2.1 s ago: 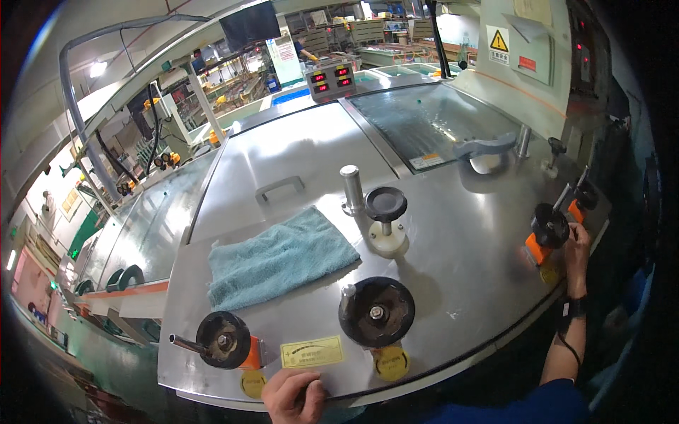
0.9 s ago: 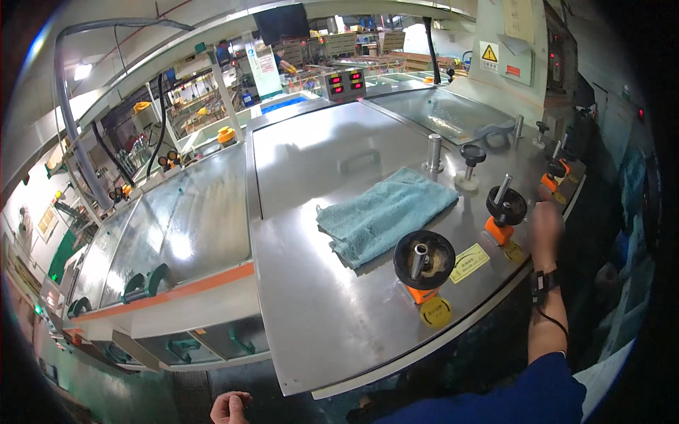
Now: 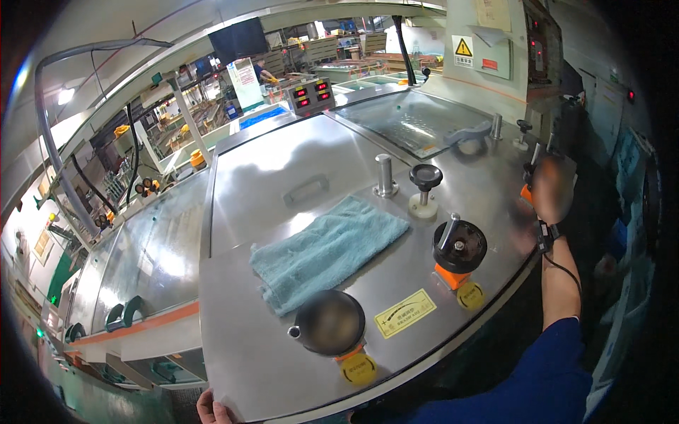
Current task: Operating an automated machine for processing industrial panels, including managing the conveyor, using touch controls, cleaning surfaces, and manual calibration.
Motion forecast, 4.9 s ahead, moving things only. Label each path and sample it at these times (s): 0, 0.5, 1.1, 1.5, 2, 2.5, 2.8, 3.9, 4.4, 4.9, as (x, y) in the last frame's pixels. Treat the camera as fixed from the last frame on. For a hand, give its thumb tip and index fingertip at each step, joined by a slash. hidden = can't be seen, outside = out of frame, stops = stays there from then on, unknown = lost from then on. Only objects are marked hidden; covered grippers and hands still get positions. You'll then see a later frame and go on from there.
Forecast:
black handwheel with metal crank: (532, 175) (537, 179) (540, 179) (537, 177) (540, 178) (505, 237) outside hidden hidden hidden
left hand: (216, 401)/(215, 391) (214, 401)/(210, 391) (214, 403)/(211, 392) (225, 407)/(221, 393) (220, 408)/(220, 394) (218, 414)/(218, 400) outside/(203, 418) outside outside outside
right hand: (540, 171)/(545, 167) (545, 174)/(537, 161) (559, 170)/(552, 170) (545, 177)/(539, 180) (548, 175)/(547, 184) (515, 201)/(509, 173) outside/(208, 377) unknown

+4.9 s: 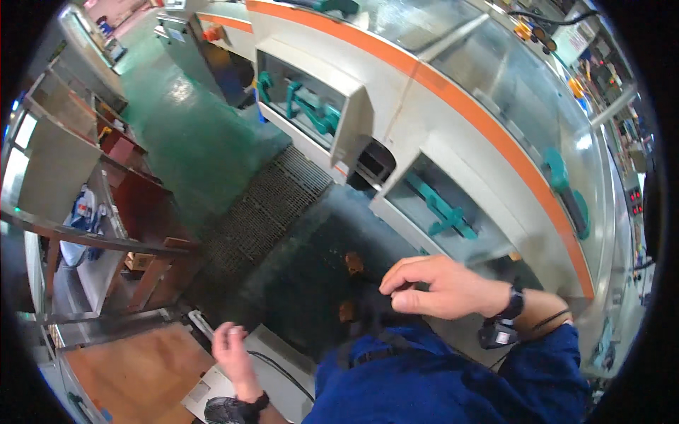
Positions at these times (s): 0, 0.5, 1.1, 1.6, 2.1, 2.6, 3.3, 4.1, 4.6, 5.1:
left hand: (234, 331)/(232, 324) (253, 291)/(252, 288) (213, 262)/(217, 263) (168, 217)/(170, 218) (157, 159)/(158, 162) (130, 149)/(130, 152) (132, 128)/(134, 131) (128, 102)/(129, 104) (135, 94)/(137, 96) (130, 118)/(131, 120)
right hand: (395, 310)/(387, 294) (330, 202)/(324, 201) (199, 151)/(200, 154) (107, 79)/(104, 91) (110, 36)/(118, 37) (103, 28)/(104, 34) (118, 11)/(122, 14) (114, 10)/(114, 16) (115, 30)/(116, 32) (119, 38)/(120, 41)

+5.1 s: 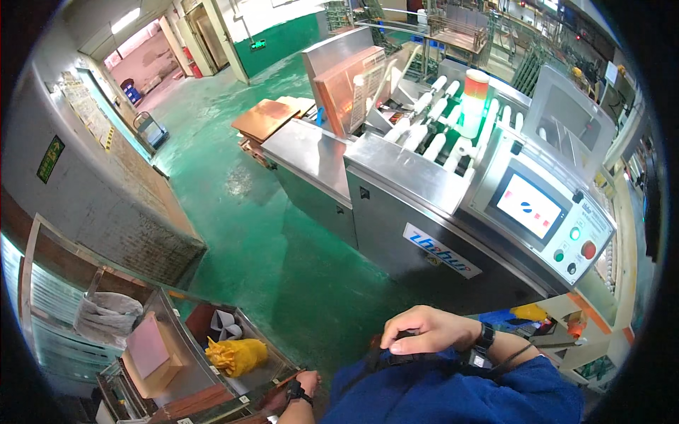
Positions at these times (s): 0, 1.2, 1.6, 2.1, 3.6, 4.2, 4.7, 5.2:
left hand: (315, 371)/(317, 373) (316, 349)/(321, 349) (296, 348)/(301, 351) (116, 258)/(122, 253) (93, 245)/(102, 239) (76, 241)/(92, 236) (91, 237)/(108, 238) (162, 319)/(158, 323)
right hand: (393, 350)/(385, 349) (246, 235)/(249, 239) (193, 242)/(194, 245) (166, 254)/(171, 258) (180, 252)/(183, 255) (171, 259)/(176, 262) (169, 257)/(174, 260) (170, 252)/(174, 255)

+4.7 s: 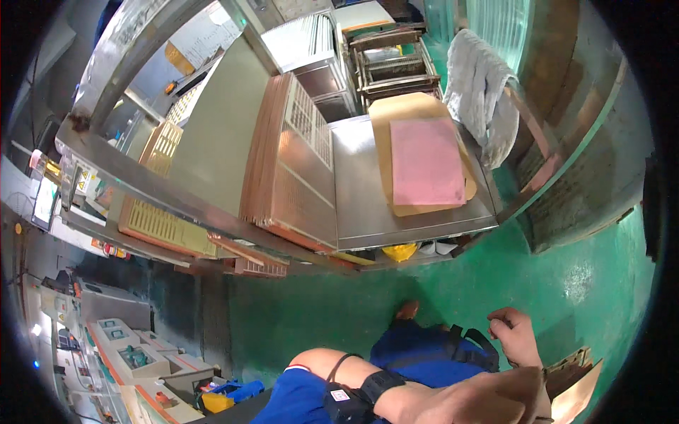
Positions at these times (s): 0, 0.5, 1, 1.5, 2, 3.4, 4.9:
patterned copper panel: (306, 164) (306, 164) (306, 164) (308, 163) (324, 159) (305, 173) (533, 273)
left hand: outside (412, 280)/(413, 266) (283, 211)/(263, 194) (275, 207)/(263, 195) (304, 191)/(300, 184) (263, 241)/(264, 234) (444, 252)/(450, 235)
right hand: (496, 323)/(491, 320) (506, 319)/(502, 315) (504, 317)/(501, 311) (508, 325)/(505, 321) (516, 327)/(513, 323) (511, 321)/(508, 317) (542, 374)/(538, 351)

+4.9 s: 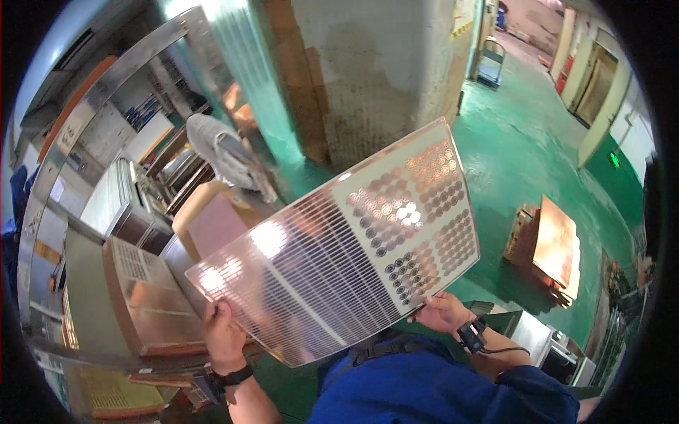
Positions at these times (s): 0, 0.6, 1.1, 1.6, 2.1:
patterned copper panel: (339, 249) (459, 217) (523, 231) (453, 260) (405, 232)
left hand: (216, 305)/(225, 289) (336, 189)/(346, 176) (366, 214)/(367, 203) (359, 270)/(358, 245) (351, 272)/(349, 257)
right hand: (429, 302)/(408, 290) (499, 303)/(487, 276) (523, 317)/(521, 301) (517, 263)/(514, 265) (494, 236)/(484, 233)

